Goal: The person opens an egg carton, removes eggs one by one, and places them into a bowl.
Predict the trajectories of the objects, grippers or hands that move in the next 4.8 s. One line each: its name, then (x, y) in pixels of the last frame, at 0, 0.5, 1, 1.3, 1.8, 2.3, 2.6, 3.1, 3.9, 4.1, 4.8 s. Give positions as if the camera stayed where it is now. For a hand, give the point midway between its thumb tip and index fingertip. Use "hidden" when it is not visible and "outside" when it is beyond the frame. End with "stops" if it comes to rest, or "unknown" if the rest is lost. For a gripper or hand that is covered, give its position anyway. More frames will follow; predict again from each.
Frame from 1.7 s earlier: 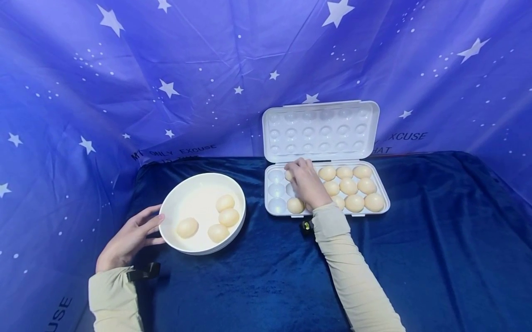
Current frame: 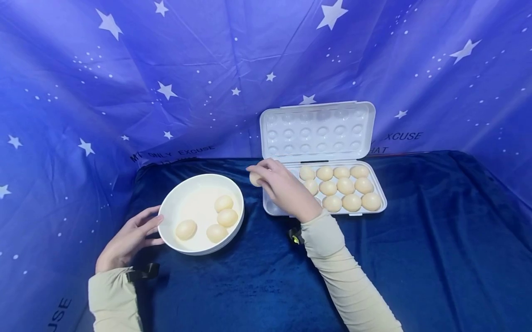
light brown egg: (256, 179) (236, 192) (221, 204) (223, 207) (229, 210) (230, 216) stops
right hand: (259, 175) (241, 189) (233, 202) (233, 204) (233, 207) (235, 208) (236, 209) (252, 202) (295, 206) (297, 208) (295, 201)

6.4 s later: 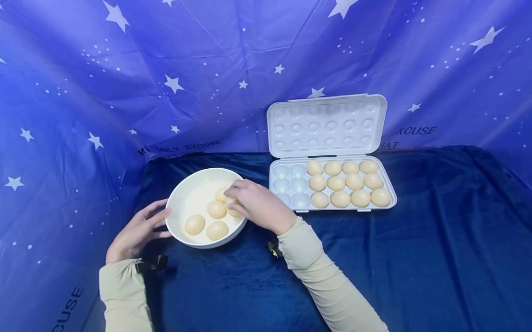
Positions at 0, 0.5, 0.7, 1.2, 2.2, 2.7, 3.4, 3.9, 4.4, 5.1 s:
light brown egg: (318, 183) (318, 183) (318, 183) (318, 183) (316, 182) (315, 182) (316, 182) (319, 176) (293, 172) (250, 189)
right hand: (233, 201) (238, 209) (239, 211) (239, 213) (287, 182) (314, 179) (322, 182) (321, 176) (294, 173) (252, 192)

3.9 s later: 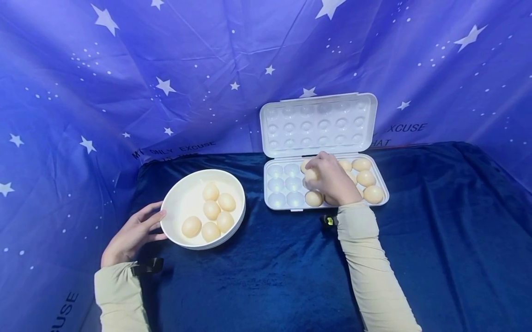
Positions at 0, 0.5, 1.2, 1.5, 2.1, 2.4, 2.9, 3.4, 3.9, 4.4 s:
light brown egg: (312, 174) (286, 171) (243, 189) (237, 194) (228, 206) (226, 210) (228, 216) (231, 211) stops
right hand: (315, 175) (288, 172) (246, 192) (239, 197) (233, 209) (233, 211) (234, 211) (242, 194) (264, 182) (287, 172)

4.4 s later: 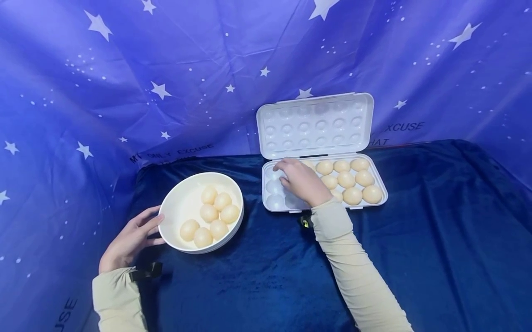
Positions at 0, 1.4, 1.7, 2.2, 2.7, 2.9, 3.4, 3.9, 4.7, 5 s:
light brown egg: (308, 166) (304, 169) (304, 168) (306, 165) (300, 158) (294, 158) (270, 166) (245, 182) (229, 200) (227, 202)
right hand: (284, 174) (312, 165) (311, 166) (310, 162) (303, 156) (297, 157) (271, 166) (246, 181) (230, 203) (230, 205)

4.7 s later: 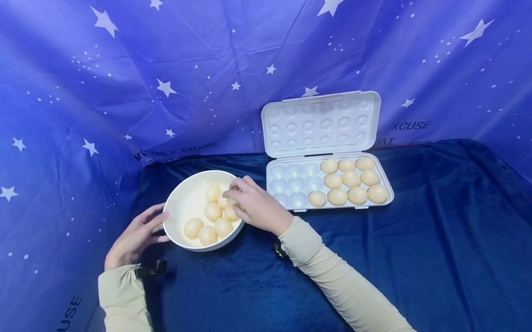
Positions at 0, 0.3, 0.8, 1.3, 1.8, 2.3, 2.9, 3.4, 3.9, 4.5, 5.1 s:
light brown egg: (234, 198) (232, 201) (235, 208) stops
light brown egg: (317, 198) (317, 198) (317, 198) (317, 198) (316, 198) (315, 198) (314, 197) (313, 193) (305, 185) (270, 187) (243, 193)
right hand: (235, 201) (235, 203) (238, 208) (239, 205) (289, 191) (323, 196) (324, 198) (320, 192) (309, 186) (273, 188) (244, 194)

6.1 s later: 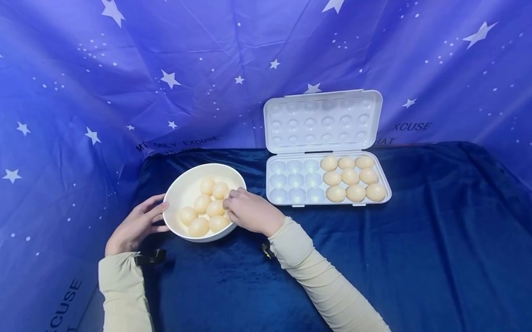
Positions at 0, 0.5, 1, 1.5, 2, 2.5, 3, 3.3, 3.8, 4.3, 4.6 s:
light brown egg: (332, 178) (332, 178) (332, 178) (332, 178) (331, 178) (330, 178) (330, 177) (331, 176) (312, 164) (273, 169) (253, 179)
right hand: (234, 212) (234, 212) (260, 193) (287, 179) (315, 172) (334, 176) (336, 177) (337, 176) (316, 164) (274, 171) (255, 181)

